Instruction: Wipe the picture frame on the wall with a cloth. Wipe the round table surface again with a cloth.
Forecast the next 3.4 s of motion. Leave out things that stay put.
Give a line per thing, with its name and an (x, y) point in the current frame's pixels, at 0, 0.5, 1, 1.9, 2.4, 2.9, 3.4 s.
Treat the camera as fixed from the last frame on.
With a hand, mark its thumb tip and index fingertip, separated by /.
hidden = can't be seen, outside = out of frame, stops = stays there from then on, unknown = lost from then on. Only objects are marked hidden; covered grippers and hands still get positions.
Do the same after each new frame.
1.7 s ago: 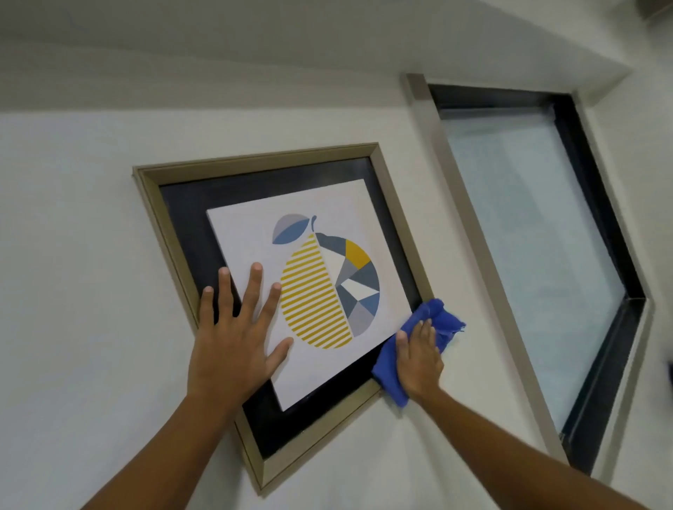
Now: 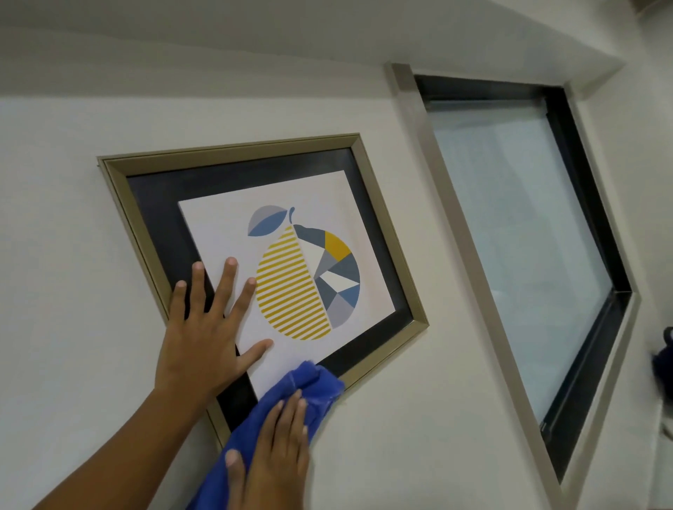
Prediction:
blue cleaning cloth: (269, 433) (401, 331) (301, 427) (370, 354) (399, 361) (605, 472) outside
left hand: (267, 341)/(246, 277) (269, 340)/(248, 278) (262, 348)/(242, 288) (261, 371)/(244, 307) (318, 400)/(295, 336) (641, 490)/(587, 427) outside
right hand: (244, 430)/(278, 407) (369, 334)/(403, 312) (281, 419)/(312, 374) (356, 352)/(385, 332) (392, 352)/(400, 334) (625, 452)/(601, 436) outside

